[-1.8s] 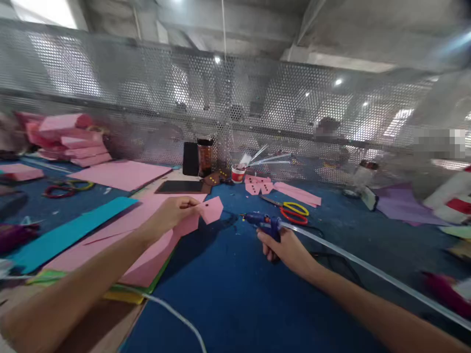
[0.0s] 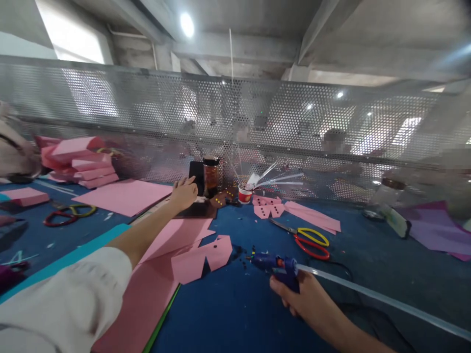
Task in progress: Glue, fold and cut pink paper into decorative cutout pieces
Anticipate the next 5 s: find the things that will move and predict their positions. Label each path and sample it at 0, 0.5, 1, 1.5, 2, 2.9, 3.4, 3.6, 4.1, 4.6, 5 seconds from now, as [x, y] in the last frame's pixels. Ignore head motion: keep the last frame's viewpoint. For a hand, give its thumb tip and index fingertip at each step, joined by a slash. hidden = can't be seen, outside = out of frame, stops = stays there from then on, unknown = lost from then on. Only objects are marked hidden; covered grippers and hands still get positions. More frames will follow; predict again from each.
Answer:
left hand: [200, 190]/[199, 184] [198, 193]/[199, 195] [193, 192]/[195, 194] [195, 192]/[196, 192] [204, 218]/[206, 220] [209, 257]/[208, 254] [209, 256]/[206, 259] stops
right hand: [270, 280]/[273, 280] [269, 280]/[273, 281] [268, 280]/[273, 280] [270, 281]/[273, 282] [273, 285]/[277, 288] [275, 291]/[280, 294] [275, 291]/[281, 296] [274, 291]/[281, 296] [274, 290]/[281, 295] stops

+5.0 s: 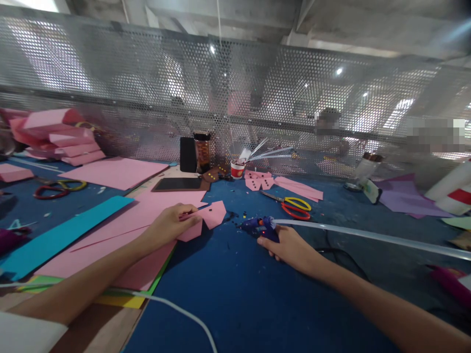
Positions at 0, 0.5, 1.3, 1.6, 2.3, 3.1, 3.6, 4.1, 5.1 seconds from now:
notched pink paper cutout: [202, 218] [202, 216] [208, 223] [208, 226] stops
blue hot glue gun: [262, 227] [265, 225] [258, 236] [255, 239] stops
left hand: [203, 216]/[200, 220] [202, 214]/[199, 219] [208, 222]/[208, 224] [210, 224]/[209, 227] stops
right hand: [259, 239]/[263, 242] [258, 238]/[265, 243] [252, 246]/[259, 249] [252, 251]/[258, 250] stops

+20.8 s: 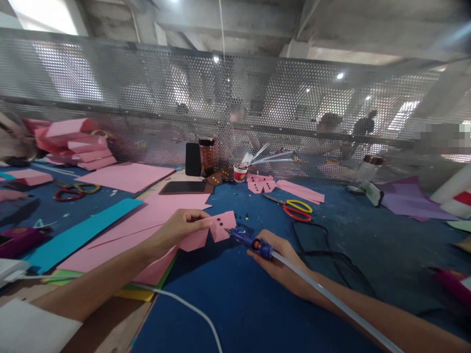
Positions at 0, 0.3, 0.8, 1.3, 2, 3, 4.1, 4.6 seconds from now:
notched pink paper cutout: [209, 227] [209, 228] [209, 227] [209, 227] [209, 227] [208, 227] [203, 216] [191, 204]
blue hot glue gun: [254, 243] [253, 243] [253, 243] [253, 243] [254, 243] [254, 242] [272, 218] [265, 223]
left hand: [216, 221]/[214, 226] [216, 221]/[214, 226] [216, 221]/[214, 225] [215, 221]/[214, 226] [216, 221]/[214, 226] [215, 220]/[213, 226] [208, 209]/[208, 214] [193, 198]/[194, 197]
right hand: [253, 252]/[259, 252] [252, 252]/[259, 252] [252, 253]/[260, 252] [252, 252]/[260, 253] [252, 251]/[260, 252] [253, 251]/[261, 252] [260, 225]/[261, 234] [259, 232]/[266, 237]

